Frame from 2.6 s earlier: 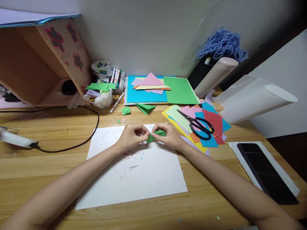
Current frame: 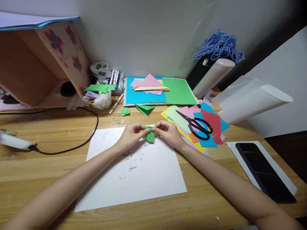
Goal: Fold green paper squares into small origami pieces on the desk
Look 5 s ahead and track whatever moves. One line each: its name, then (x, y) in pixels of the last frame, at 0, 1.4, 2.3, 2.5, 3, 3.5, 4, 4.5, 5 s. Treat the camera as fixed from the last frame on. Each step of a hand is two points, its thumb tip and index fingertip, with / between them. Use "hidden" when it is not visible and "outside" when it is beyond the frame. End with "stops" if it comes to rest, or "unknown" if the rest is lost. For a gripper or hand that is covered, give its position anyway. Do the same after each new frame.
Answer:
small green origami piece: (150, 134) (150, 137) (150, 141) (150, 141) (147, 138) (152, 135) (150, 126) (150, 126) (150, 131)
left hand: (150, 130)/(148, 133) (150, 132)/(148, 134) (152, 134)/(150, 138) (152, 135)/(151, 139) (148, 131)/(147, 135) (151, 133)/(147, 138) (148, 129)/(145, 132) (150, 129)/(153, 135) (150, 129)/(152, 136)
right hand: (152, 129)/(155, 131) (152, 131)/(153, 132) (152, 133)/(154, 136) (152, 133)/(155, 137) (150, 134)/(153, 134) (152, 131)/(154, 133) (153, 128)/(155, 130) (154, 127)/(152, 125) (156, 130)/(148, 125)

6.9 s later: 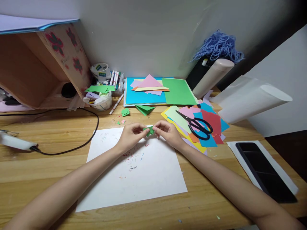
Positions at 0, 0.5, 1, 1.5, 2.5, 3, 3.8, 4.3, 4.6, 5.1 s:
small green origami piece: (150, 132) (150, 131) (150, 133) (150, 132) (149, 133) (149, 132) (150, 126) (149, 126) (148, 126) (145, 123)
left hand: (150, 130)/(148, 132) (150, 129)/(149, 131) (150, 131)/(148, 133) (151, 131)/(149, 133) (150, 131)/(148, 133) (150, 132)/(147, 133) (150, 131)/(147, 133) (149, 130)/(146, 133) (147, 131)/(144, 134) (141, 122)/(139, 125)
right hand: (153, 129)/(154, 130) (153, 129)/(155, 130) (153, 130)/(154, 131) (150, 135)/(153, 136) (151, 132)/(155, 139) (151, 132)/(155, 136) (151, 132)/(155, 135) (152, 131)/(152, 134) (155, 125)/(153, 128) (152, 128)/(152, 129)

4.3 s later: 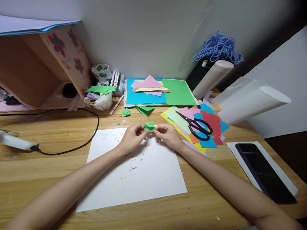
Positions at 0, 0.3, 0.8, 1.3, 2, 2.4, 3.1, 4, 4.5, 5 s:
small green origami piece: (150, 127) (149, 127) (146, 124) (138, 119) (127, 113) stops
green paper square: (145, 110) (145, 110) (145, 110) (145, 110) (145, 110) (149, 118) (149, 116) (144, 125) (141, 123) (145, 120)
left hand: (149, 131)/(146, 133) (147, 131)/(144, 134) (141, 123)/(139, 126) unknown
right hand: (152, 131)/(152, 135) (155, 125)/(153, 129) (152, 129)/(152, 130) (157, 128)/(150, 122) (156, 115)/(153, 117) (159, 115)/(156, 112) (157, 113)/(158, 113) (152, 126)/(148, 127) (153, 126)/(145, 125) (151, 121)/(153, 123)

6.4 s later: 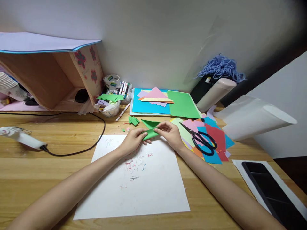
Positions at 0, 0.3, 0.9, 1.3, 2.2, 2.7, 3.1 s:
left hand: (150, 133)/(153, 135) (149, 133)/(152, 133) (150, 132)/(152, 134) (150, 134)/(151, 137) (149, 132)/(148, 134) (147, 131)/(145, 135) (150, 134)/(146, 138)
right hand: (155, 130)/(158, 128) (155, 130)/(156, 127) (155, 130)/(156, 128) (154, 131)/(156, 129) (149, 136)/(149, 136) (150, 132)/(150, 138) (155, 128)/(154, 136)

